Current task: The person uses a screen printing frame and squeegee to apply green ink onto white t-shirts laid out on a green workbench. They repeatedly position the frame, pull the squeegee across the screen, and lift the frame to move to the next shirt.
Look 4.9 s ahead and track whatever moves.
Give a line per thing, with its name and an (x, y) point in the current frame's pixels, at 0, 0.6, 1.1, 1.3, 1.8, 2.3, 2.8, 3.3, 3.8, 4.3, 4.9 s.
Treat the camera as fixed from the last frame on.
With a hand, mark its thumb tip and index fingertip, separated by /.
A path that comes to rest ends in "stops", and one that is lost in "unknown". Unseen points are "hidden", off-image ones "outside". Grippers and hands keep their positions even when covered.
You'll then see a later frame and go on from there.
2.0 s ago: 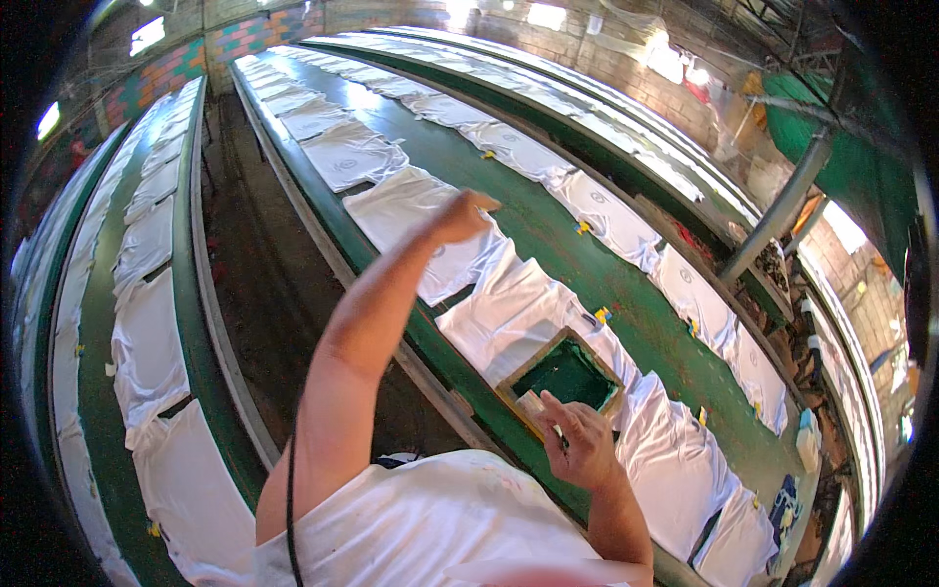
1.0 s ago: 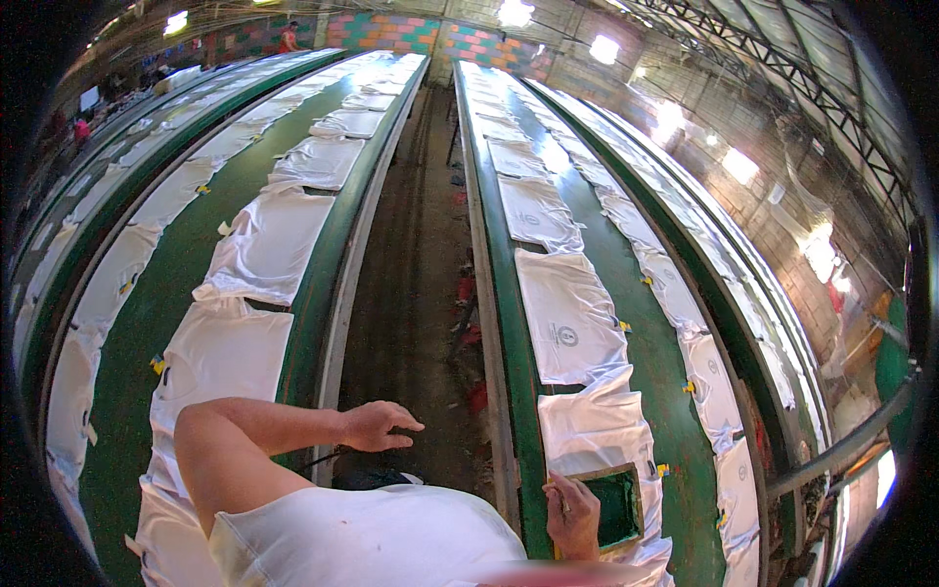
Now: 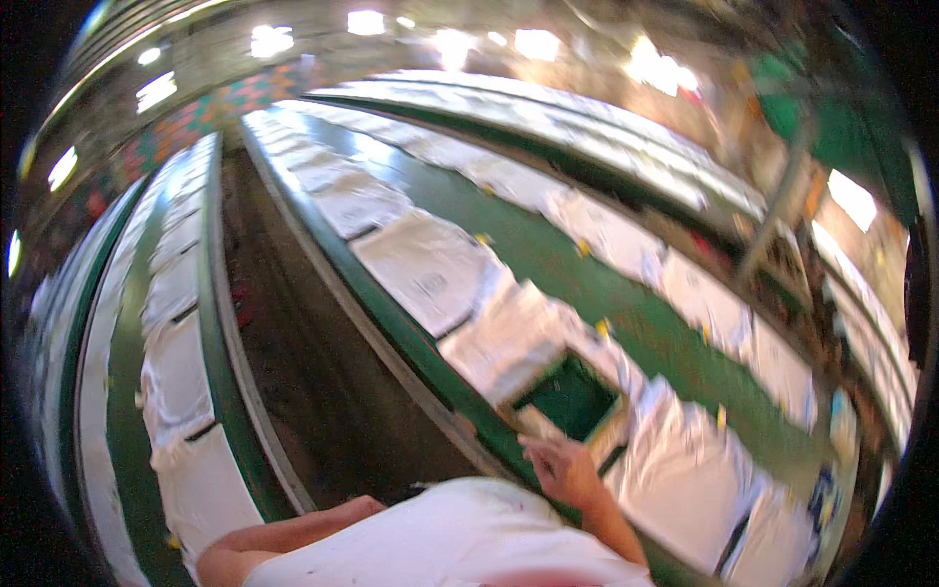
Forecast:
wooden screen printing frame with green ink: (568, 401) (568, 401) (568, 401) (567, 407) (569, 405) (594, 422) (682, 509) (703, 527) (700, 521) (701, 523) (695, 511)
paint-stained squeegee: (538, 423) (538, 423) (538, 423) (538, 423) (532, 441) (559, 470) (655, 555) (682, 567) (679, 560) (680, 562) (674, 551)
left hand: (399, 530)/(398, 527) (376, 505)/(377, 497) (521, 377)/(524, 366) (532, 386)/(539, 371) (527, 390)/(536, 382) (539, 412)/(546, 402) (636, 509)/(648, 496) (669, 526)/(680, 516) (665, 521)/(673, 514) (668, 523)/(677, 515) (658, 512)/(666, 504)
right hand: (534, 456)/(522, 439) (572, 506)/(566, 485) (566, 483)/(562, 464) (568, 478)/(567, 459) (586, 460)/(602, 452) (611, 472)/(625, 461) (696, 550)/(706, 537) (715, 566)/(721, 557) (712, 559)/(721, 550) (710, 564)/(718, 556) (701, 553)/(712, 543)

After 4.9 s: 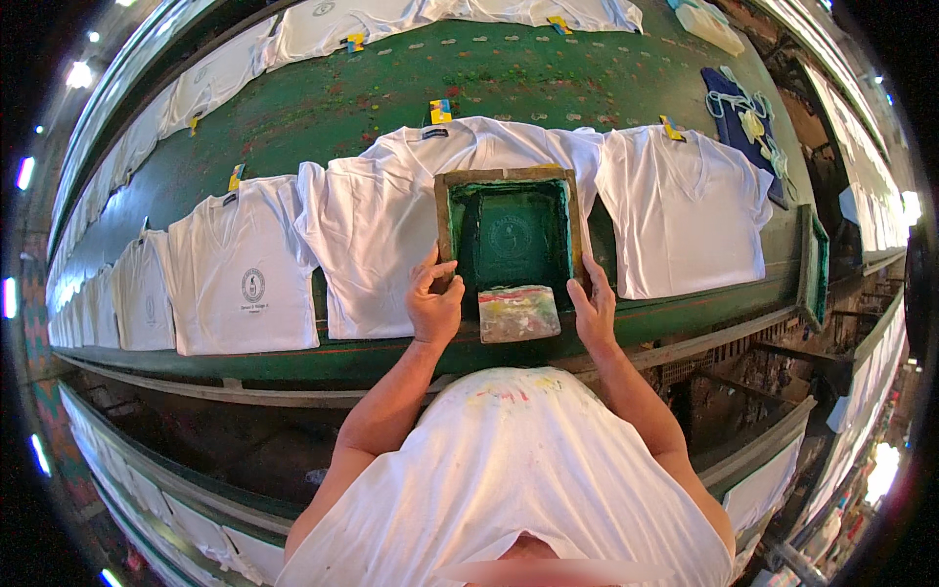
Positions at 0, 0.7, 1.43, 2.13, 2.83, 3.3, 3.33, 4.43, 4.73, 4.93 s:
paint-stained squeegee: (518, 313) (514, 311) (517, 247) (512, 275) (506, 201) (517, 296) (520, 293) (517, 303) (519, 304) (519, 314)
left hand: (457, 279)/(454, 265) (451, 277)/(450, 271) (448, 266)/(450, 246) (444, 277)/(450, 252) (438, 267)/(446, 245) (439, 262)/(449, 243) (439, 263)/(450, 243) (457, 264)/(453, 239) (455, 269)/(461, 244) (454, 276)/(462, 256)
right hand: (572, 282)/(583, 255) (533, 335)/(522, 313) (533, 250)/(514, 241) (533, 282)/(509, 266) (531, 209)/(505, 195) (541, 301)/(514, 292) (543, 294)/(515, 286) (532, 327)/(514, 300) (565, 277)/(581, 245) (573, 264)/(581, 244)

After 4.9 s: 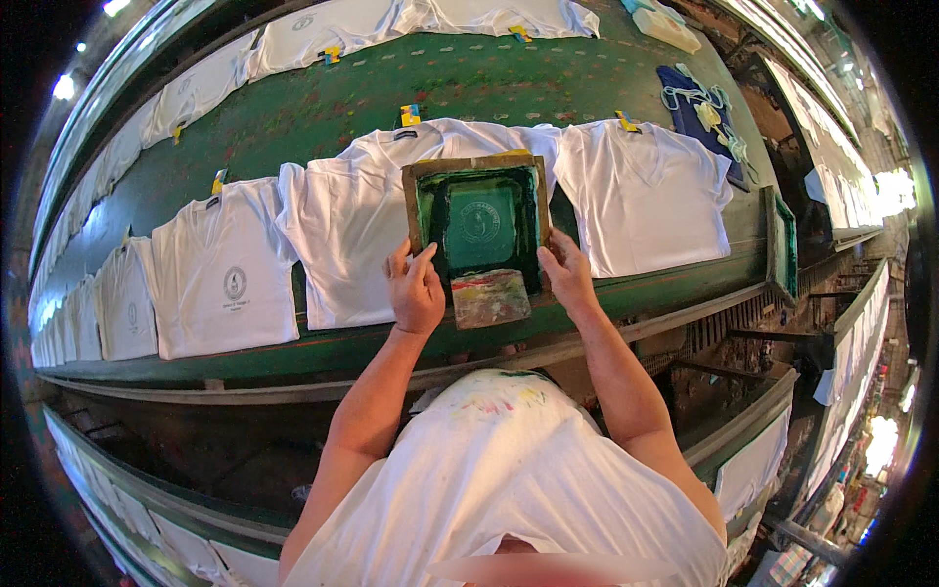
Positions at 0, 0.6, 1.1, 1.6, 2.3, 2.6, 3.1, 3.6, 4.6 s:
wooden screen printing frame with green ink: (478, 229) (609, 219) (700, 245) (673, 221) (667, 223) (665, 222) (675, 222) stops
paint-stained squeegee: (490, 298) (626, 286) (706, 295) (685, 270) (681, 273) (693, 267) (689, 249) (683, 190) (681, 191)
left hand: (427, 265)/(433, 245) (574, 252)/(573, 238) (677, 262)/(682, 247) (646, 246)/(649, 233) (639, 248)/(641, 240) (639, 246)/(638, 235) (643, 238)/(643, 221) stops
right hand: (539, 249)/(545, 232) (656, 246)/(655, 225) (727, 269)/(726, 255) (704, 245)/(703, 230) (703, 246)/(702, 229) (706, 272)/(708, 250) (701, 254)/(690, 244) (689, 193)/(675, 183) (688, 198)/(673, 188)

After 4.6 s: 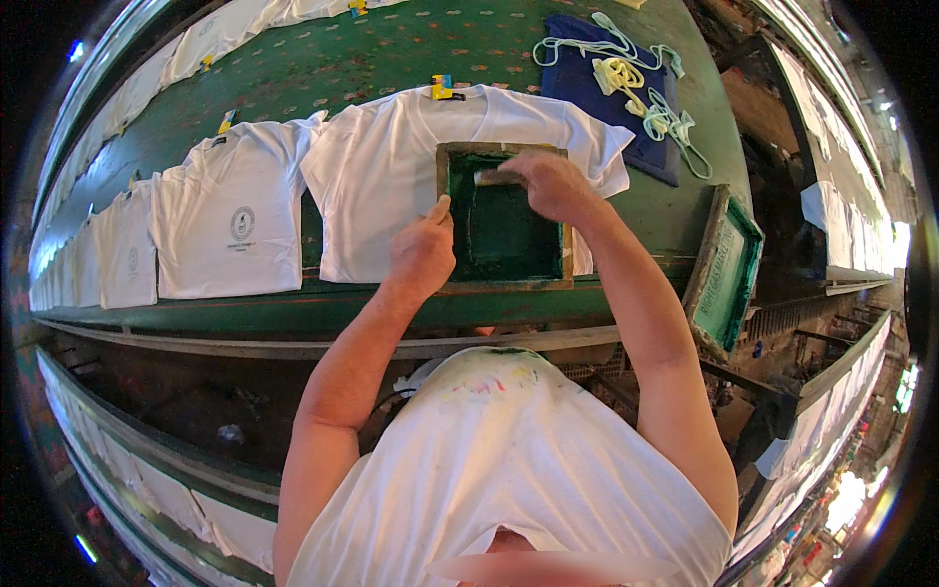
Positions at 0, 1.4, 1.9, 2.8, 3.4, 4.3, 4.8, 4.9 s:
wooden screen printing frame with green ink: (503, 217) (502, 217) (501, 211) (348, 231) (204, 362) (184, 398) (185, 437) (184, 450)
paint-stained squeegee: (508, 176) (508, 242) (509, 275) (402, 305) (258, 389) (218, 386) (207, 417) (197, 427)
left hand: (440, 237)/(446, 218) (446, 234)/(442, 211) (447, 235)/(454, 215) (316, 288)/(291, 270) (224, 401)/(207, 400) (208, 434)/(203, 454) (215, 450)/(220, 474) (210, 463)/(218, 488)
right hand: (529, 186)/(504, 172) (527, 249)/(501, 233) (532, 280)/(528, 245) (442, 222)/(434, 183) (212, 334)/(208, 302) (228, 328)/(205, 333) (204, 326)/(186, 333) (190, 335)/(174, 339)

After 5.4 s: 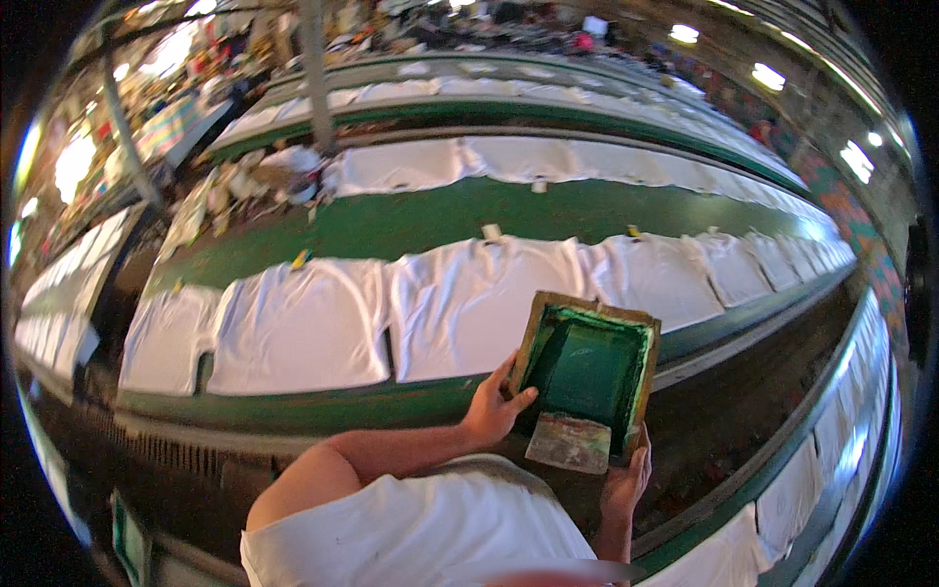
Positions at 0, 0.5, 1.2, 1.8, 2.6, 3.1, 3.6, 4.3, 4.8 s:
wooden screen printing frame with green ink: (584, 376) (439, 357) (395, 353) (445, 343) (493, 361) (546, 388) (519, 353) (360, 306) (340, 337)
paint-stained squeegee: (569, 442) (451, 440) (397, 425) (441, 404) (479, 427) (523, 448) (507, 404) (357, 362) (330, 405)
left hand: (534, 390)/(516, 350) (391, 392)/(363, 354) (268, 437)/(279, 434) (155, 533)/(167, 546) (336, 381)/(326, 337) (409, 402)/(405, 355) (334, 381)/(326, 332) (204, 364)/(196, 338) (211, 344)/(203, 318)
right hand: (642, 449)/(642, 425) (515, 433)/(519, 398) (433, 455)/(438, 423) (479, 449)/(476, 420) (518, 476)/(504, 444) (555, 502)/(541, 470) (544, 447)/(525, 422) (372, 406)/(367, 379) (335, 445)/(348, 413)

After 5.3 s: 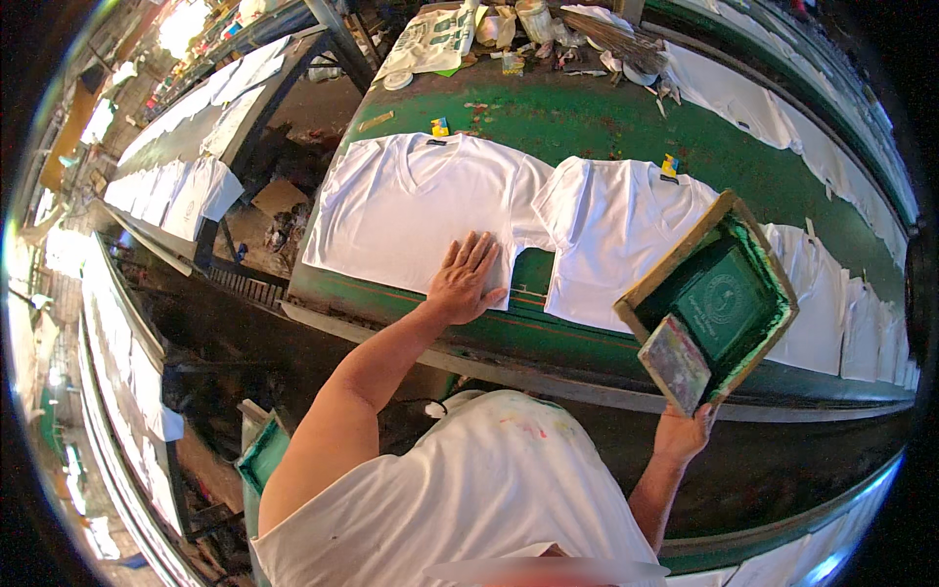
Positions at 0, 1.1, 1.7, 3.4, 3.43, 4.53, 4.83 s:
wooden screen printing frame with green ink: (710, 301) (471, 250) (510, 265) (455, 247) stops
paint-stained squeegee: (675, 364) (460, 313) (492, 330) (428, 294) (428, 295) (452, 225) (428, 284)
left hand: (503, 291)/(493, 243) (415, 267)/(412, 230) (445, 275)/(450, 255) (403, 260)/(401, 255) (403, 260)/(401, 256) (390, 252)/(405, 237) (391, 253)/(406, 238)
right hand: (706, 403)/(711, 380) (516, 310)/(540, 287) (566, 324)/(578, 311) (458, 317)/(456, 289) (452, 322)/(446, 293) (470, 239)/(454, 222) (443, 295)/(429, 277)

